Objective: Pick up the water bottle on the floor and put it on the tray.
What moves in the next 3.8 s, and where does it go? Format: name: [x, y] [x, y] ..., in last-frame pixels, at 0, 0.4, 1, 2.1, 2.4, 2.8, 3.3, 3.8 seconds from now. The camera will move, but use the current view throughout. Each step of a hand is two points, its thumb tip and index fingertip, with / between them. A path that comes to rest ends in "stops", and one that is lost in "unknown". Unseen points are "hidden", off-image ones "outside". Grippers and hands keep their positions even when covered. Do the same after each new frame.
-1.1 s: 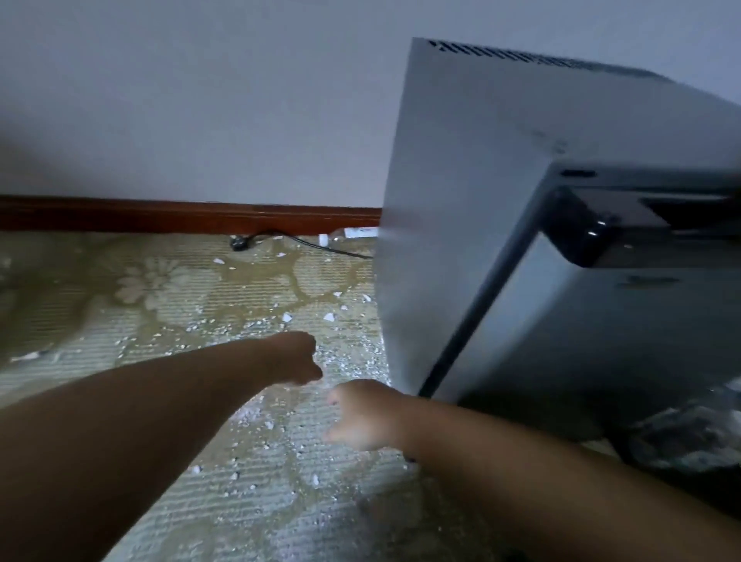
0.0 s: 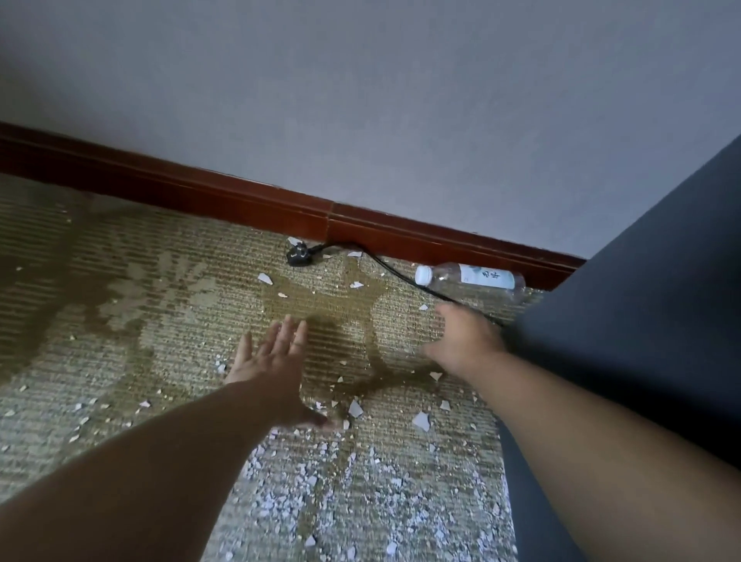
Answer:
clear water bottle with white cap: [472, 278] [476, 278] [406, 340] hidden hidden hidden outside outside
left hand: [336, 425]/[298, 317] [346, 417]/[293, 318] [363, 412]/[309, 309] unknown
right hand: [419, 345]/[436, 310] [411, 279]/[425, 259] [371, 303]/[389, 287] unknown

